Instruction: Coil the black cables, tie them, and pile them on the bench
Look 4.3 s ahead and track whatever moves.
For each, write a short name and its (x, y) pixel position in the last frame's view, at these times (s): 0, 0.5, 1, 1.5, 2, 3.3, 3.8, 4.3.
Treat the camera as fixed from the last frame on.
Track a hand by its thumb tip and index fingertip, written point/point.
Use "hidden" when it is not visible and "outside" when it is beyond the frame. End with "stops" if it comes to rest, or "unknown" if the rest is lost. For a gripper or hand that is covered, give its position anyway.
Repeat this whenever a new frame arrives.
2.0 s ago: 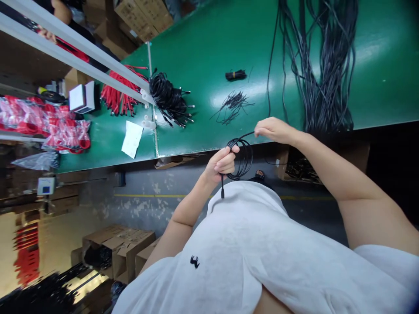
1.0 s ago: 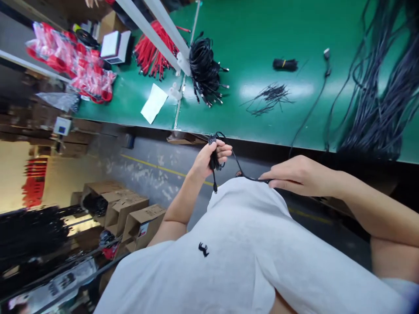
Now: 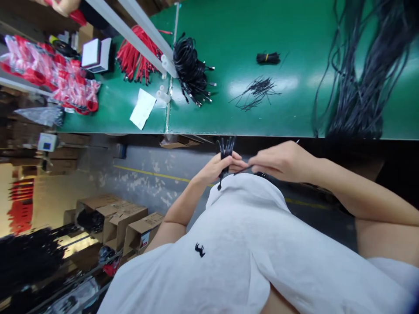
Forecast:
black cable with plugs: (227, 151) (234, 165) (207, 149) (234, 166) (226, 173) (199, 178) (203, 154) (221, 149)
left hand: (233, 156)/(238, 159) (215, 153)/(224, 153) (216, 146)/(221, 147) (234, 159)/(234, 168) (220, 161)/(218, 173) (184, 171)/(194, 174) (196, 151)/(202, 158) (212, 135)/(221, 148)
right hand: (253, 172)/(249, 170) (274, 138)/(274, 144) (264, 177)/(268, 180) (255, 157)/(253, 155) (233, 158)/(235, 165) (203, 164)/(203, 165) (210, 150)/(217, 156) (216, 137)/(212, 138)

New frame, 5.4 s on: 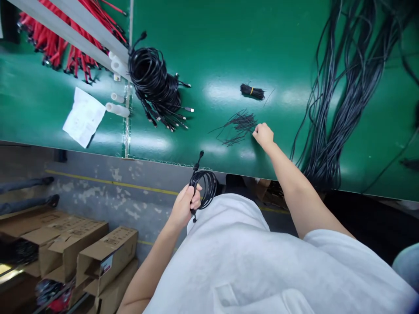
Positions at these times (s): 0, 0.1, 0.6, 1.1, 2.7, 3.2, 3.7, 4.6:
black cable with plugs: (204, 188) (202, 187) (218, 185) (201, 187) (200, 167) (202, 165) (200, 163) (210, 172)
thin black twist tie: (253, 132) (257, 134) (215, 183) (199, 191) hidden hidden hidden hidden
left hand: (195, 184)/(200, 189) (197, 182)/(201, 187) (214, 193)/(217, 195) (194, 190)/(197, 175) (201, 174)/(204, 160) (213, 168)/(211, 158) (205, 168)/(203, 162) (208, 151)/(216, 160)
right hand: (253, 126)/(256, 132) (260, 127)/(262, 132) (205, 183)/(210, 184) (202, 191)/(202, 192) unknown

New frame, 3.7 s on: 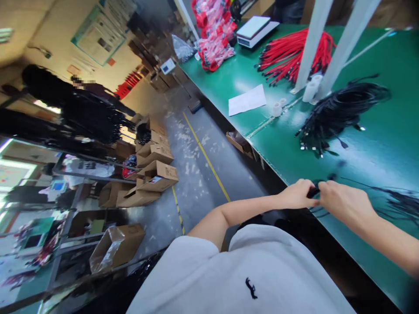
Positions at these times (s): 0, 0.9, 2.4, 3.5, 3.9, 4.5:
black cable with plugs: (317, 194) (321, 210) (334, 112) (356, 104) (387, 103) (388, 111)
left hand: (321, 203)/(316, 195) (344, 193)/(342, 207) (318, 112)/(330, 94) (354, 92)/(353, 93) (386, 77)/(391, 74) (371, 81)/(382, 82)
right hand: (327, 190)/(325, 198) (339, 198)/(329, 204) (358, 163)/(345, 166) (366, 86)/(363, 92) (414, 69)/(387, 75) (349, 142)/(345, 137)

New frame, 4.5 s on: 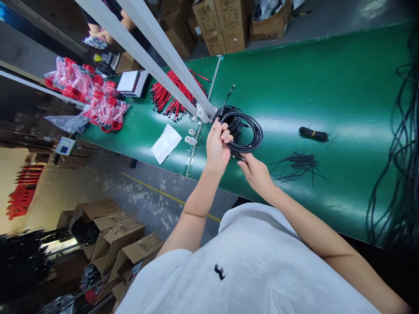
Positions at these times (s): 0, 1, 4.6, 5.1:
black cable with plugs: (241, 133) (258, 154) hidden hidden
left hand: (218, 120)/(223, 120) (233, 147)/(240, 144) outside/(405, 304) (367, 309)/(357, 308)
right hand: (239, 162)/(237, 155) (274, 154)/(282, 137) outside unknown

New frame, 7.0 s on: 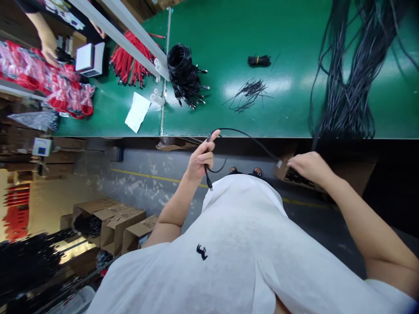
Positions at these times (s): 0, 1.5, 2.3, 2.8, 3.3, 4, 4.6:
black cable with plugs: (218, 150) (201, 146) (245, 160) (177, 142) (204, 154) (210, 155) (235, 166)
left hand: (210, 140)/(216, 132) (198, 138)/(206, 136) (241, 152)/(242, 160) (145, 133)/(151, 144) (205, 148)/(209, 153) (191, 147)/(196, 152) (228, 168)/(234, 175)
right hand: (287, 163)/(288, 166) (265, 160)/(266, 163) (300, 105)/(305, 111) (285, 144)/(296, 150) (247, 176)/(254, 177) (299, 133)/(311, 136) (257, 151)/(262, 157)

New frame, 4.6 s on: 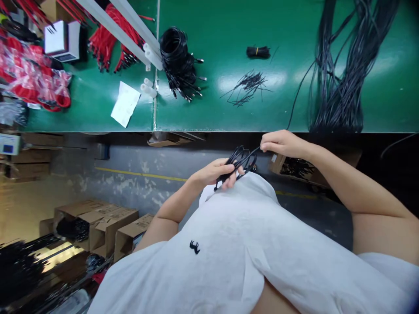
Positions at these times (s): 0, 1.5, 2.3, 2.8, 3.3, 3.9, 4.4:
black cable with plugs: (238, 162) (210, 138) (229, 165) (209, 150) (207, 135) (215, 119) (231, 97)
thin black twist tie: hidden hidden hidden hidden hidden (267, 98) (244, 124)
left hand: (234, 164)/(238, 172) (223, 145)/(223, 147) (227, 169)/(227, 176) (197, 142)/(200, 149) (199, 133)/(202, 140) (207, 112)/(215, 120) (227, 96)/(232, 109)
right hand: (259, 147)/(263, 153) (256, 172)/(260, 170) (227, 160)/(223, 156) (216, 141)/(220, 144) (213, 130)/(217, 138) (271, 98)/(272, 100) (251, 118)/(252, 124)

